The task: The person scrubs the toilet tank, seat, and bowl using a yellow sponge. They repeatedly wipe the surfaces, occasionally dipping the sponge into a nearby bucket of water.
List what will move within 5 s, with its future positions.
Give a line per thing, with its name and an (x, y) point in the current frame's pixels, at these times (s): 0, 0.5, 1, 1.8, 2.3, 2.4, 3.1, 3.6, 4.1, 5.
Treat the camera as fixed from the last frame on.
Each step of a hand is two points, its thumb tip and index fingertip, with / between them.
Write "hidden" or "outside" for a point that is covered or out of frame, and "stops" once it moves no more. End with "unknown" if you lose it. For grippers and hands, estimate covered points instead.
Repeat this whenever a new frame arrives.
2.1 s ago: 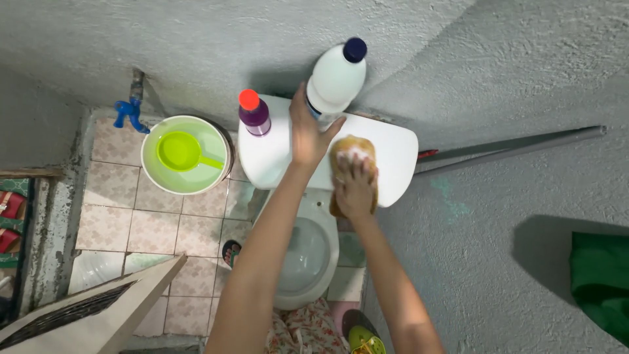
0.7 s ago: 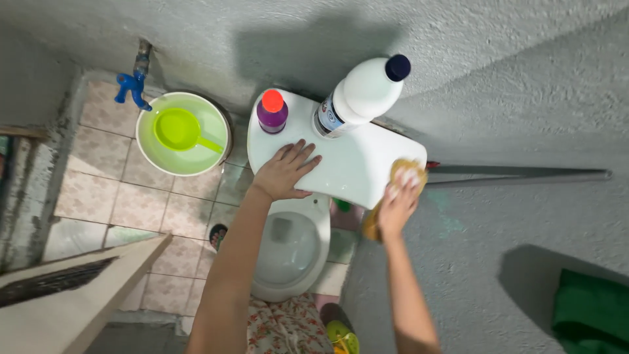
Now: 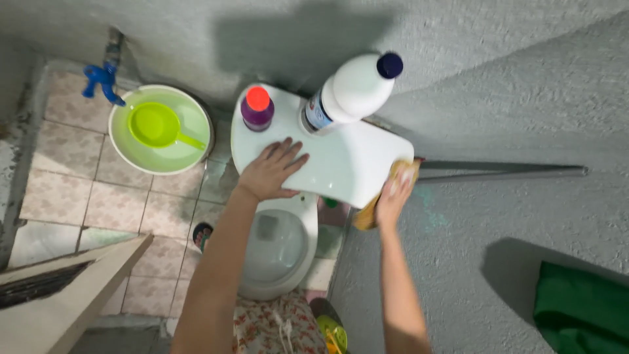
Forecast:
yellow sponge: (390, 193) (362, 195) (360, 201) (354, 195) (301, 170) (338, 184) (382, 194) (322, 190) (314, 185) (343, 224)
left hand: (296, 196)/(307, 155) (295, 196)/(305, 156) (294, 197)/(306, 155) (288, 195)/(291, 157) (249, 186)/(259, 163) (246, 186)/(259, 163) (255, 177)/(266, 155) (258, 194)/(269, 167) (250, 202)/(272, 170) (162, 196)/(180, 175)
right hand: (389, 182)/(403, 171) (346, 208)/(353, 186) (347, 215)/(335, 203) (343, 213)/(331, 202) (289, 193)/(286, 169) (323, 197)/(327, 173) (373, 189)/(389, 174) (319, 201)/(333, 183) (292, 184)/(313, 175) (330, 213)/(356, 212)

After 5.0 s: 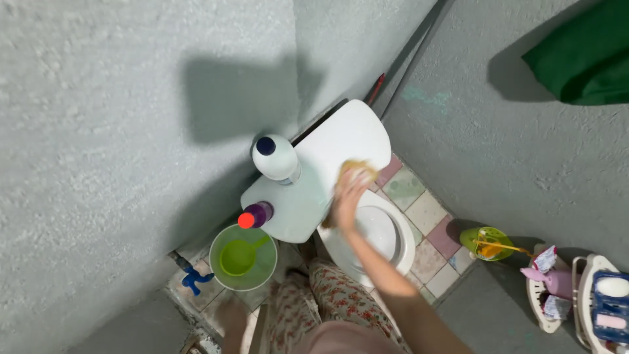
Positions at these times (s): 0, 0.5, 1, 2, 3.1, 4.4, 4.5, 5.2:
yellow sponge: (352, 185) (345, 173) (318, 184) (303, 192) (331, 194) (358, 177) (365, 172) (343, 192)
white bleach bottle with dark blue cap: (276, 159) (276, 159) (276, 159) (276, 159) (298, 160) (295, 152) (293, 152) (276, 164)
left hand: (250, 288)/(244, 268) (249, 302)/(246, 296) (265, 247)/(266, 249) (279, 211)/(280, 198) (301, 152)/(288, 155) (298, 134)/(286, 137) (299, 133)/(286, 133) (245, 231)/(204, 226)
right hand: (339, 188)/(349, 171) (327, 176)/(336, 156) (304, 193)/(308, 171) (296, 219)/(295, 200) (311, 209)/(310, 197) (350, 182)/(359, 171) (352, 173)/(363, 159) (331, 193)/(343, 175)

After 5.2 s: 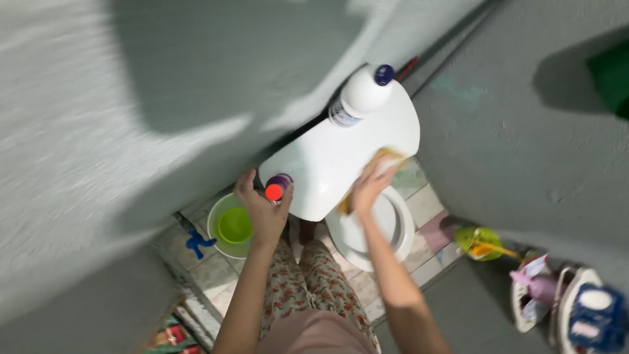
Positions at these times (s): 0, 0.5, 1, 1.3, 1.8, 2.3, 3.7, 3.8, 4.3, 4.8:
yellow sponge: (375, 176) (336, 184) (326, 210) (309, 197) (312, 192) (314, 189) (322, 219) (322, 222) (324, 233) (293, 229)
purple bottle with red cap: (277, 188) (285, 195) (270, 255) (271, 256) (267, 253) (267, 252) (293, 209) (295, 205) (286, 207) (289, 171)
left hand: (292, 186)/(254, 169) (299, 195)/(278, 181) (284, 249)/(261, 240) (286, 250)/(264, 242) (281, 249)/(260, 242) (281, 249)/(260, 240) (309, 211)/(293, 194) (311, 209)/(296, 191) (303, 219)/(273, 189) (288, 225)/(283, 206)
right hand: (362, 174)/(380, 159) (320, 197)/(321, 177) (311, 221)/(302, 203) (291, 209)/(283, 193) (299, 207)/(289, 192) (297, 203)/(293, 188) (321, 212)/(337, 198) (315, 215)/(335, 203) (329, 216)/(351, 214) (329, 215)/(311, 199)

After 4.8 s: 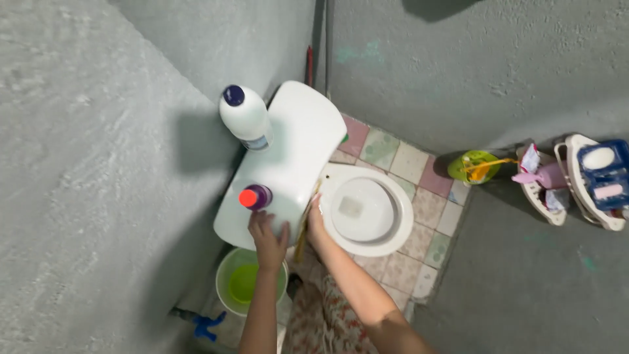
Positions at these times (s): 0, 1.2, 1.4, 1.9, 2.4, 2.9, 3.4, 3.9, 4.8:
yellow sponge: (306, 226) (345, 249) (339, 240) (332, 212) (330, 205) (325, 224) (328, 226) (331, 237) (345, 249)
left hand: (288, 225)/(271, 214) (299, 225)/(286, 203) (296, 227)/(282, 204) (295, 233)/(282, 213) (294, 237)/(281, 223) (298, 233)/(283, 223) (301, 234)/(285, 220) (299, 237)/(287, 227) (291, 236)/(284, 227)
right hand: (322, 193)/(303, 193) (337, 250)/(330, 238) (329, 246)/(321, 237) (320, 210)/(318, 200) (322, 205)/(315, 199) (308, 229)/(309, 219) (320, 229)/(310, 222) (319, 237)/(312, 231) (335, 250)/(335, 242)

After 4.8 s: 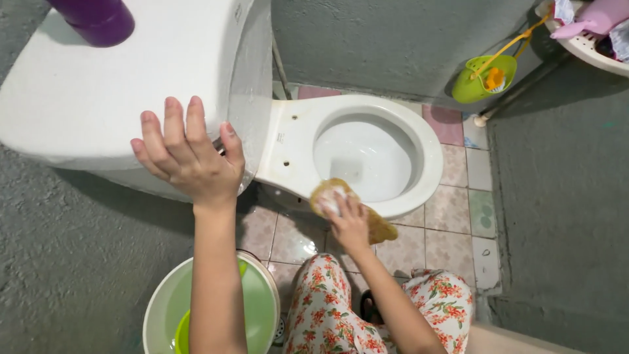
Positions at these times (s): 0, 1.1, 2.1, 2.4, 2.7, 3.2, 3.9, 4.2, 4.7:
yellow sponge: (351, 211) (410, 199) (412, 186) (416, 181) (428, 158) (425, 135) (412, 115) (333, 117) (342, 121)
left hand: (220, 127)/(192, 100) (222, 135)/(198, 116) (203, 129)/(187, 125) (194, 117)/(176, 100) (198, 113)/(181, 91) (198, 107)/(188, 82) (206, 95)/(193, 75) (213, 89)/(198, 67) (221, 94)/(199, 71)
right hand: (336, 220)/(331, 204) (401, 185)/(413, 174) (402, 174)/(406, 161) (405, 172)/(404, 160) (411, 158)/(406, 149) (410, 139)/(401, 132) (405, 117)/(399, 107) (344, 121)/(333, 111) (334, 114)/(322, 110)

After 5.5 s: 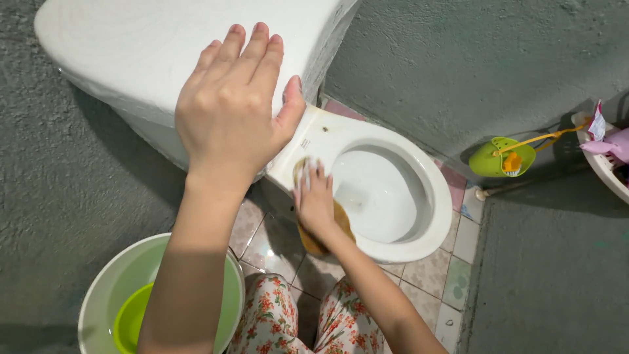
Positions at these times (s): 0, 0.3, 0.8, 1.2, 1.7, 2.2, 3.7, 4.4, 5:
yellow sponge: (320, 208) (324, 170) (332, 155) (337, 147) (389, 166) (447, 192) (358, 249) (411, 250) (386, 260)
left hand: (284, 83)/(273, 49) (288, 84)/(275, 47) (297, 86)/(282, 47) (295, 81)/(281, 44) (285, 77)/(276, 44) (271, 87)/(273, 42) (333, 186)/(332, 159) (344, 195)/(349, 166) (350, 194)/(348, 164)
right hand: (296, 187)/(304, 168) (307, 153)/(317, 140) (316, 134)/(327, 122) (321, 123)/(327, 111) (383, 141)/(390, 127) (443, 177)/(439, 162) (337, 239)/(350, 218) (399, 253)/(407, 243) (388, 249)/(415, 244)

